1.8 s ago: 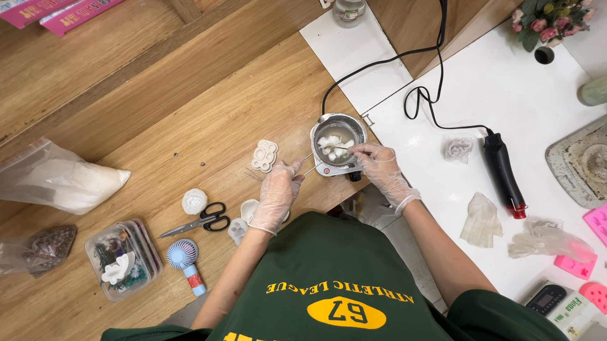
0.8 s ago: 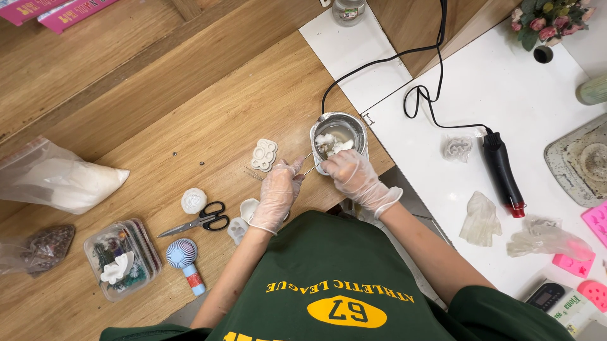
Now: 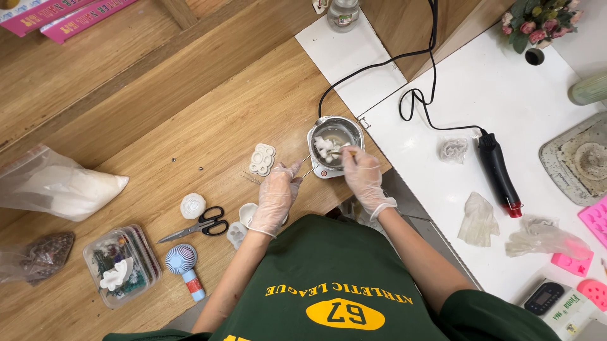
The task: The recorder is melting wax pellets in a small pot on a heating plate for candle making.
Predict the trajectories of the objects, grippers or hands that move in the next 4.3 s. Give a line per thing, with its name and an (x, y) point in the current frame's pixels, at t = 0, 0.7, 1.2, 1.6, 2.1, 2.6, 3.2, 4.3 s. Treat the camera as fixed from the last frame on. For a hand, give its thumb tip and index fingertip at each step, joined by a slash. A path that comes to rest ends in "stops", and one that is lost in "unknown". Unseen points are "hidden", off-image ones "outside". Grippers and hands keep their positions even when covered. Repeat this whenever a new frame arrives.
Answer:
thin gold stirring spoon: (341, 152) (352, 152) (358, 148) (355, 147) (329, 155) (341, 157) (341, 146) (344, 146)
right hand: (345, 152)/(341, 154) (362, 157)/(354, 152) (371, 150)/(362, 148) (368, 165)/(357, 156) (340, 170)/(332, 162) (349, 163)/(345, 161) (350, 152)/(346, 149) (351, 144)/(346, 148)

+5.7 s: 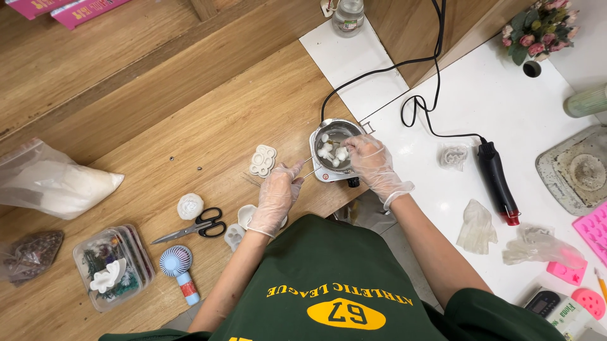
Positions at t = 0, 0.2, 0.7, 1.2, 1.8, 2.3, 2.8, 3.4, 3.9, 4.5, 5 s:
thin gold stirring spoon: (341, 144) (341, 143) (352, 153) (343, 143) (345, 143) (346, 146) (362, 152) (355, 148) (352, 152) (349, 155) (349, 161)
right hand: (351, 147)/(345, 147) (351, 148)/(345, 147) (360, 151)/(355, 153) (354, 142)/(349, 143) (356, 144)/(350, 145) (354, 146)/(349, 146) (373, 144)/(368, 146) (365, 142)/(361, 144) (358, 144)/(359, 146) (355, 148)/(353, 148) (360, 167)/(359, 166)

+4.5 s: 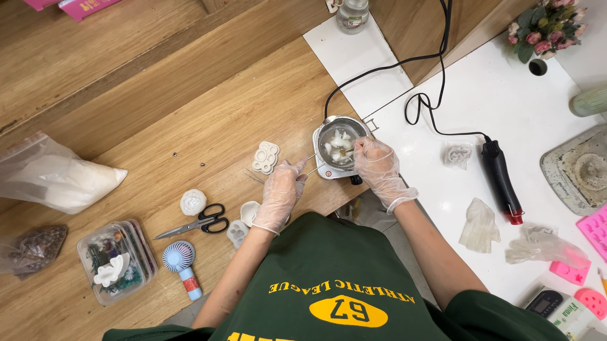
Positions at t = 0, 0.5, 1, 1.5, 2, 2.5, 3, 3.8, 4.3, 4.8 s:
thin gold stirring spoon: (352, 152) (352, 158) (353, 161) (355, 155) (354, 158) (352, 159) (355, 162) (366, 163) (366, 149) (365, 156)
left hand: (304, 178)/(305, 157) (303, 178)/(305, 158) (306, 179)/(307, 160) (322, 180)/(303, 170) (331, 175)/(324, 188) stops
right hand: (358, 145)/(356, 145) (363, 164)/(361, 163) (361, 167)/(362, 166) (372, 166)/(370, 160) (375, 174)/(370, 166) (368, 174)/(370, 174) (363, 175)/(360, 168) (379, 160)/(369, 162) (378, 153)/(370, 146) (377, 159)/(369, 151)

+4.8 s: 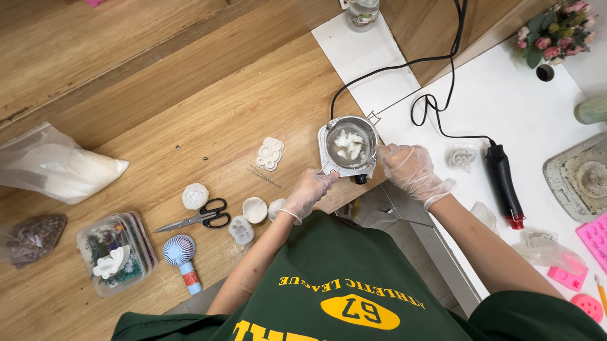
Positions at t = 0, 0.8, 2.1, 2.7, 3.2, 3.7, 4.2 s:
right hand: (388, 158)/(379, 149) (384, 153)/(384, 152) (382, 153)/(379, 150) (379, 159)/(377, 154) (383, 165)/(377, 156) (380, 164)/(377, 157) (386, 168)/(380, 162)

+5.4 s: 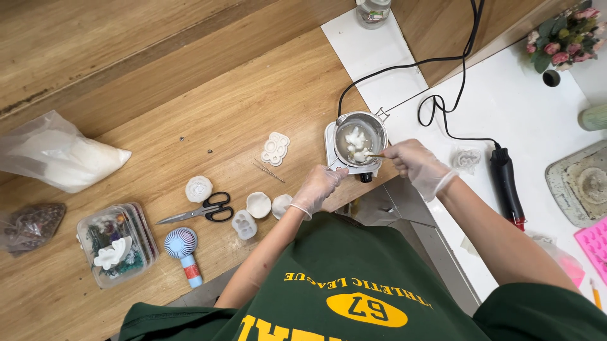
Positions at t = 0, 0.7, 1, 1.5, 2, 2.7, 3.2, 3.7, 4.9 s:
thin gold stirring spoon: (377, 155) (383, 137) (386, 142) (384, 148) (379, 148) (380, 153) (377, 146) (380, 139) (375, 151)
right hand: (385, 152)/(381, 157) (398, 143)/(394, 140) (398, 149)/(398, 141) (400, 153)/(390, 144) (396, 157)/(385, 147) (402, 160)/(389, 149) (390, 148)/(386, 148) (396, 143)/(392, 144) (399, 163)/(386, 153)

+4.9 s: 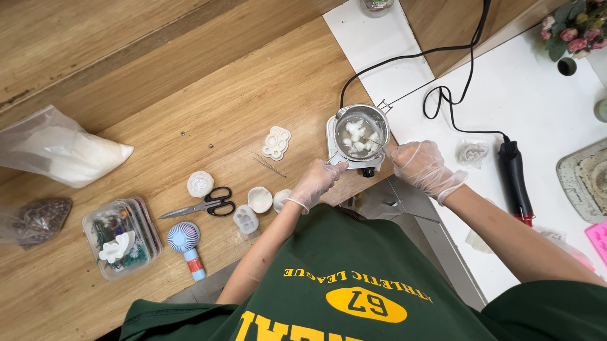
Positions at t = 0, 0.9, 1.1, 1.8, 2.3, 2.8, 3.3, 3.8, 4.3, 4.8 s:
thin gold stirring spoon: (378, 145) (380, 139) (372, 138) (379, 139) (379, 140) (380, 146) (377, 153) (360, 149) (365, 127) (384, 121)
left hand: (348, 163)/(336, 179) (347, 159)/(331, 174) (349, 161)/(333, 176) (348, 162)/(333, 177) (349, 161)/(335, 177) (351, 158)/(339, 173) (349, 156)/(326, 167) (344, 153)/(324, 165) (343, 153)/(322, 163) (346, 157)/(324, 173)
right hand: (402, 158)/(390, 148) (400, 148)/(395, 140) (384, 154)/(382, 146) (391, 140)/(386, 142) (392, 138)/(388, 138) (392, 145)/(387, 143) (392, 156)/(387, 154) (371, 152)/(366, 149) (374, 134)/(373, 133) (401, 134)/(393, 121)

